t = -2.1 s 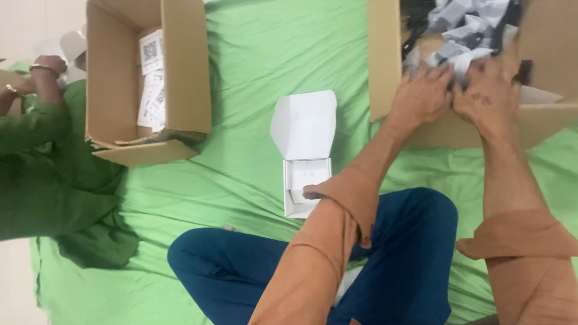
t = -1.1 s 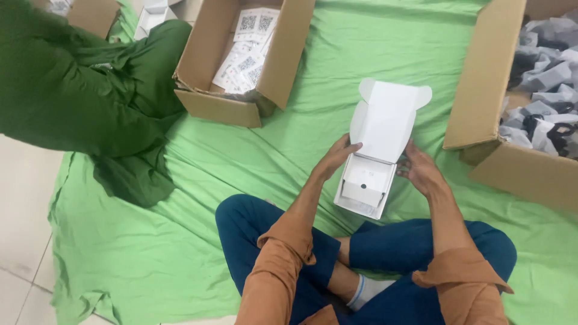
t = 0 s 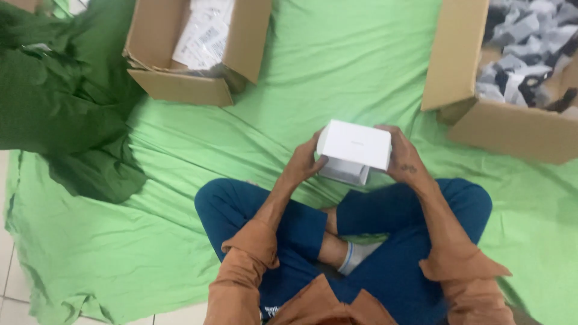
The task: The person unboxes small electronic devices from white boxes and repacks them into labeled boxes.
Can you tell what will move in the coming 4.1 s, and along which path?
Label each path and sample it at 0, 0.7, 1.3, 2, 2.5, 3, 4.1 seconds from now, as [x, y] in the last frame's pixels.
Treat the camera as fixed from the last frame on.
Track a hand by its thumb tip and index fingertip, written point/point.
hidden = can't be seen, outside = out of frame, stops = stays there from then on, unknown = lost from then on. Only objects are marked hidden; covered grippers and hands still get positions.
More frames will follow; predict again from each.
white product box: [353, 153] [339, 160] [344, 163] [361, 146] [359, 142] [364, 141] outside
left hand: [326, 161]/[325, 128] [325, 175]/[317, 141] [325, 166]/[319, 154] [336, 151]/[333, 139] [332, 148]/[331, 136] [351, 138]/[345, 116] [576, 227]/outside
right hand: [371, 164]/[379, 132] [383, 176]/[358, 149] [358, 200]/[364, 171] [368, 172]/[386, 139] [370, 167]/[388, 129] [379, 164]/[406, 129] outside

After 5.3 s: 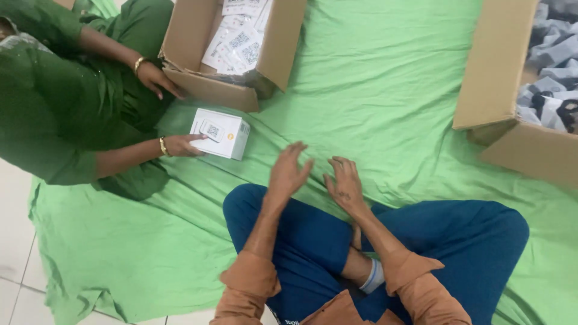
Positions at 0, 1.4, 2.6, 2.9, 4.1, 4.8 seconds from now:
white product box: [219, 134] [401, 172] [382, 165] [384, 167] [380, 166] [379, 166]
left hand: [312, 163]/[306, 148] [388, 199]/[377, 194] [382, 211]/[386, 184] [381, 207]/[379, 192] [389, 208]/[372, 189] [362, 161]/[361, 164]
right hand: [325, 177]/[330, 160] [438, 165]/[431, 153] [445, 145]/[472, 128] [381, 175]/[385, 158] [375, 181]/[385, 159] [373, 164]/[382, 163]

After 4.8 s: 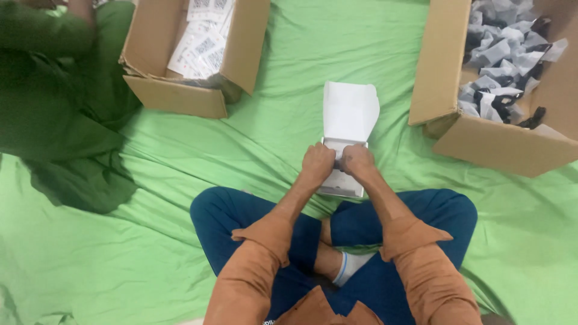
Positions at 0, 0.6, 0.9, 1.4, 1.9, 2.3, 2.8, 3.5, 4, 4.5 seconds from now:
black charger in white wrap: hidden hidden hidden [344, 144] [445, 152] [537, 124] [540, 116] stops
coiled black cable: hidden hidden hidden hidden [424, 144] [468, 128] [525, 107] hidden hidden hidden
left hand: [329, 157]/[328, 160] [334, 159]/[333, 156] [336, 168]/[336, 164] [334, 157]/[336, 152] [422, 146]/[430, 133] [496, 136]/[496, 122] [333, 184]/[314, 145] [331, 165]/[322, 125] [311, 111]/[310, 116] [332, 147]/[329, 110]
right hand: [339, 159]/[348, 159] [348, 161]/[351, 158] [346, 169]/[350, 161] [341, 161]/[353, 144] [432, 151]/[456, 135] [518, 118]/[534, 109] [364, 184]/[380, 142] [349, 167]/[366, 125] [385, 112]/[390, 117] [368, 153]/[378, 122]

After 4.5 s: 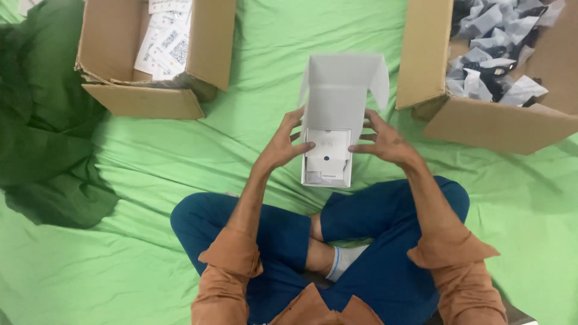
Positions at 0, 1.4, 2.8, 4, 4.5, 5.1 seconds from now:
white product box: [329, 149] [327, 148] [336, 133] [339, 149] [546, 213] outside
left hand: [313, 144]/[305, 104] [299, 164]/[293, 141] [312, 132]/[305, 110] [318, 145]/[313, 126] [508, 227]/[504, 198] outside
right hand: [350, 147]/[358, 111] [340, 182]/[356, 141] [356, 140]/[358, 117] [353, 161]/[364, 130] [544, 238]/[548, 211] outside

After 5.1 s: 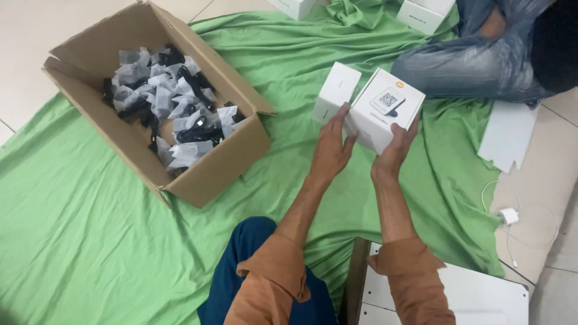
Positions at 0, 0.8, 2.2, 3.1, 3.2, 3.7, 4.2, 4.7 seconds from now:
white product box: [385, 110] [322, 109] hidden [277, 148] stops
left hand: [355, 134]/[343, 105] [320, 166]/[305, 134] outside [213, 297]/[206, 280] [230, 317]/[208, 292] [224, 272]/[209, 263] [208, 280]/[186, 268] [198, 283]/[183, 269]
right hand: [392, 129]/[411, 110] [329, 130]/[351, 119] outside/[87, 300] [219, 283]/[167, 269] [233, 289]/[175, 274] [226, 303]/[179, 298] [103, 253]/[90, 221] [181, 264]/[166, 248]

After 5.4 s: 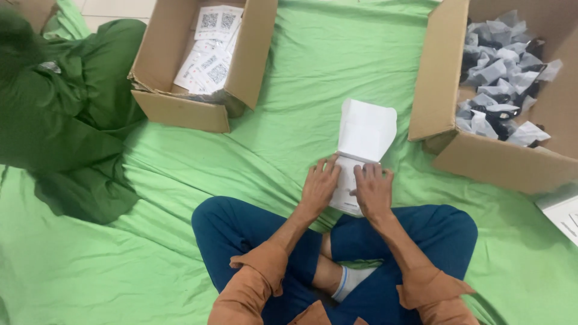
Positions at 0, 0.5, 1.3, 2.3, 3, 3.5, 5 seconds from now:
white product box: [352, 179] [350, 174] [355, 179] [355, 178] [352, 177] [353, 177] [389, 161]
left hand: [332, 185]/[337, 166] [332, 187]/[335, 178] [354, 174]/[354, 167] [346, 175]/[344, 176] [347, 172]/[347, 166] [346, 173]/[345, 170] [465, 132]/[474, 115]
right hand: [350, 193]/[356, 169] [348, 165]/[355, 165] [351, 174]/[357, 163] [345, 184]/[357, 173] [343, 180]/[353, 172] [345, 181]/[355, 171] [486, 155]/[503, 142]

